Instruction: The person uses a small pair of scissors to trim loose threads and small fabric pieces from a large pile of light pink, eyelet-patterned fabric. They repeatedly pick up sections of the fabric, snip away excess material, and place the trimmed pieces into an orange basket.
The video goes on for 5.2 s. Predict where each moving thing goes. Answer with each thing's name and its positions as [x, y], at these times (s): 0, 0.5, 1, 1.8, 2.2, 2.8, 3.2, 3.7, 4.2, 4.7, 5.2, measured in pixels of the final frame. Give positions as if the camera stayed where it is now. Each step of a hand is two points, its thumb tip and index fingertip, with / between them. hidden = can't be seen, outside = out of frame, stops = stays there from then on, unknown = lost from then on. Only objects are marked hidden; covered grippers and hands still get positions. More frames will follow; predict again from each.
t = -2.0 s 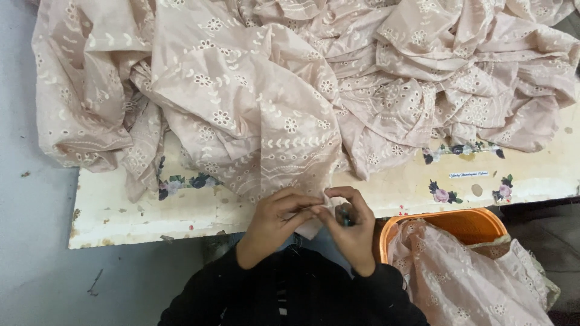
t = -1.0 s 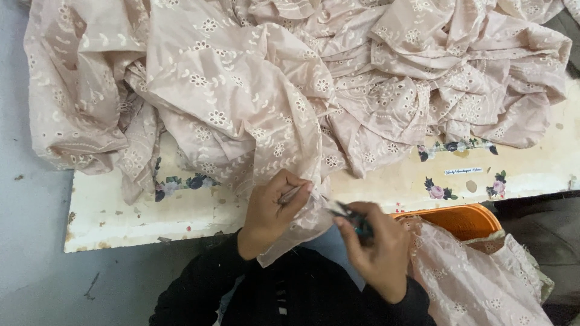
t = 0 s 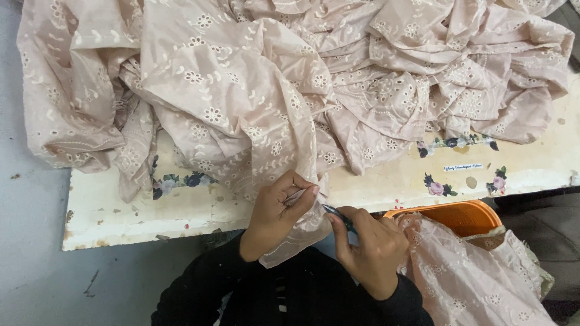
small teal thread snips: [341, 217] [413, 201] [486, 185] [300, 193] [294, 194] [294, 198] [294, 197] [341, 259] [334, 208] [321, 210] [319, 209]
light pink eyelet garment: [225, 113] [287, 120] [262, 143] [252, 143] stops
left hand: [316, 191]/[309, 198] [300, 205]/[296, 185] [261, 189]/[258, 195] [285, 206]/[286, 198] [284, 206]/[287, 205] [284, 208]/[287, 201] [283, 208]/[288, 203] [285, 208]/[281, 206] [285, 197]/[293, 205] [287, 202]/[283, 228] [284, 209]/[283, 206]
right hand: [330, 214]/[341, 216] [529, 181]/[544, 175] [468, 156]/[493, 153] [289, 198]/[292, 185] [286, 195]/[291, 188] [287, 198]/[291, 190] [284, 203]/[289, 186] [312, 267]/[316, 256] [319, 212]/[330, 199] [310, 213]/[318, 203] [312, 213]/[322, 206]

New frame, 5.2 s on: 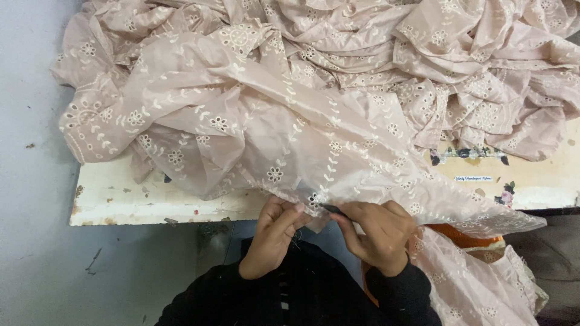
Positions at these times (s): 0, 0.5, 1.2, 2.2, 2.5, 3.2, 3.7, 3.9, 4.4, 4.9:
small teal thread snips: [336, 211] [353, 233] [422, 171] [413, 180] [334, 211] [356, 216] [330, 200] [326, 200] [373, 202] [354, 204]
light pink eyelet garment: [270, 140] [276, 137] [263, 162] [274, 190] [275, 190] [276, 192] [272, 192] [272, 193] [278, 193] [282, 194]
left hand: [299, 207]/[297, 204] [241, 162]/[235, 162] [101, 107]/[104, 87] [323, 195]/[301, 182] [333, 201]/[310, 189] [315, 196]/[298, 186] [312, 198]/[293, 192] [313, 199]/[295, 190] [303, 191]/[289, 180] [302, 192]/[287, 179]
right hand: [329, 214]/[341, 207] [355, 219]/[364, 214] [408, 175]/[404, 150] [395, 171]/[401, 160] [326, 200]/[324, 188] [332, 213]/[337, 199] [324, 200]/[333, 193] [321, 198]/[325, 191] [347, 195]/[363, 182] [335, 191]/[340, 185]

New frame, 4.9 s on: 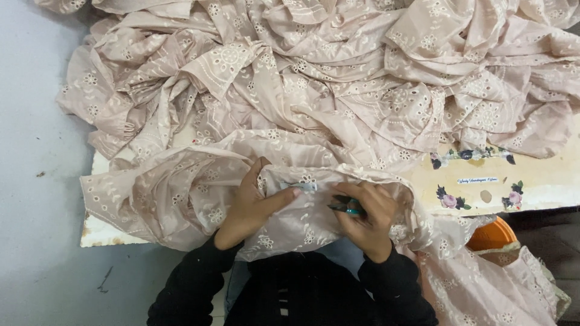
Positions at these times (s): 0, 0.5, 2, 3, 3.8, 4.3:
small teal thread snips: [349, 206] [362, 204] [381, 202] [353, 203] [406, 191] [388, 191]
light pink eyelet garment: [276, 199] [276, 200] [264, 197] [260, 196] [268, 196] [272, 198]
left hand: [296, 196]/[282, 185] [292, 199]/[280, 189] [338, 200]/[337, 189] [337, 196]/[343, 200] [285, 153]/[289, 160] [305, 170]/[302, 143]
right hand: [330, 193]/[334, 187] [353, 185]/[349, 182] [356, 195]/[372, 180] [350, 203]/[356, 196] [380, 188]/[394, 168] [359, 183]/[363, 178]

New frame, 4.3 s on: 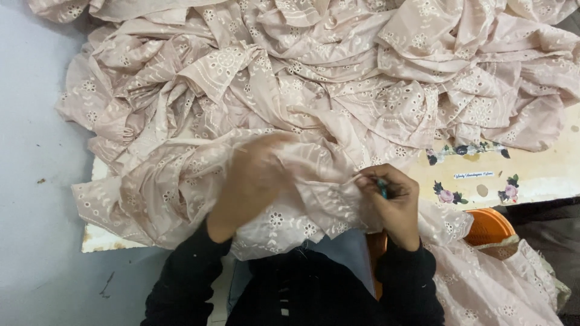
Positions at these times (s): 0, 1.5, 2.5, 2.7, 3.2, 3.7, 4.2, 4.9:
small teal thread snips: [382, 187] [368, 200] [338, 212] [338, 213] [416, 215] [455, 110] [378, 144] [367, 183]
light pink eyelet garment: [267, 197] [261, 198] [262, 194] [262, 195] [265, 192] [269, 198] [239, 185] [226, 193]
left hand: [298, 169]/[294, 143] [309, 188]/[309, 173] [321, 213]/[305, 167] [322, 214]/[304, 167] [329, 182]/[310, 135] [265, 170]/[273, 156] [211, 151]/[190, 130] [306, 215]/[294, 183]
right hand: [353, 181]/[357, 176] [353, 198]/[351, 189] [331, 212]/[341, 202] [332, 211]/[343, 204] [410, 211]/[410, 189] [430, 87]/[443, 90] [350, 134]/[360, 123] [341, 180]/[342, 170]

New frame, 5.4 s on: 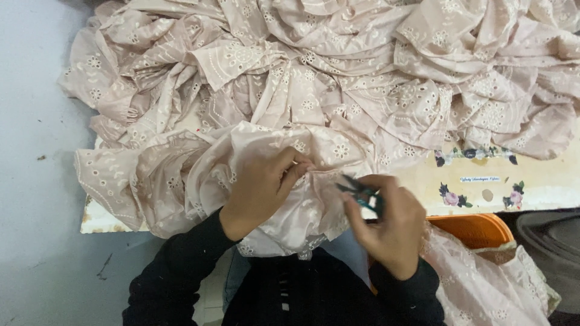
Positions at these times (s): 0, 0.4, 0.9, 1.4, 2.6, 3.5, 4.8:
small teal thread snips: [362, 195] [328, 187] [376, 180] [412, 190] [344, 207] hidden [356, 219]
left hand: [308, 168]/[306, 167] [314, 171]/[310, 168] [319, 180]/[322, 137] [314, 186]/[317, 133] [312, 187]/[322, 187] [306, 198]/[313, 213] [318, 217]/[297, 236]
right hand: [347, 194]/[359, 179] [318, 185]/[325, 184] [348, 181]/[357, 151] [382, 178]/[383, 180] [335, 210]/[348, 203] [333, 218]/[333, 221] [344, 218]/[358, 213]

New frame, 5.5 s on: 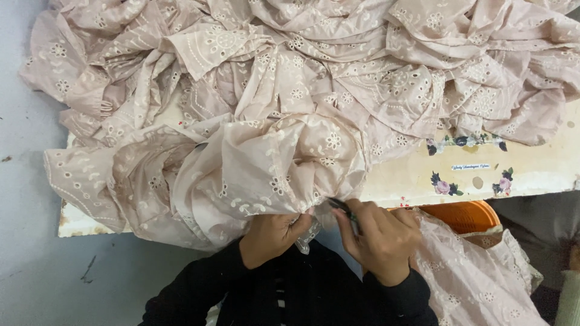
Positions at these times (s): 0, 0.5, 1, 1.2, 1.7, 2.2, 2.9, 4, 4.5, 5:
small teal thread snips: [343, 209] [400, 230] [423, 201] [432, 189] [452, 163] [297, 187] [327, 176] [309, 199] [302, 193] hidden
light pink eyelet garment: [231, 181] [232, 181] [320, 167] [334, 159] [319, 167] [323, 164] [319, 168] stops
left hand: [311, 216]/[294, 235] [309, 216]/[292, 233] [235, 154]/[200, 127] [213, 146]/[191, 119] [268, 176]/[264, 169] [266, 173]/[264, 172] [264, 173]/[262, 152] [276, 187]/[274, 183] [248, 184]/[241, 173] [263, 200]/[264, 173]
right hand: [332, 208]/[349, 202] [361, 216]/[364, 208] [543, 175]/[524, 179] [548, 166]/[542, 176] [423, 159]/[443, 137] [283, 193]/[297, 183] [305, 181]/[312, 166] [296, 201]/[313, 196] [287, 203]/[294, 183] [298, 208]/[301, 221]

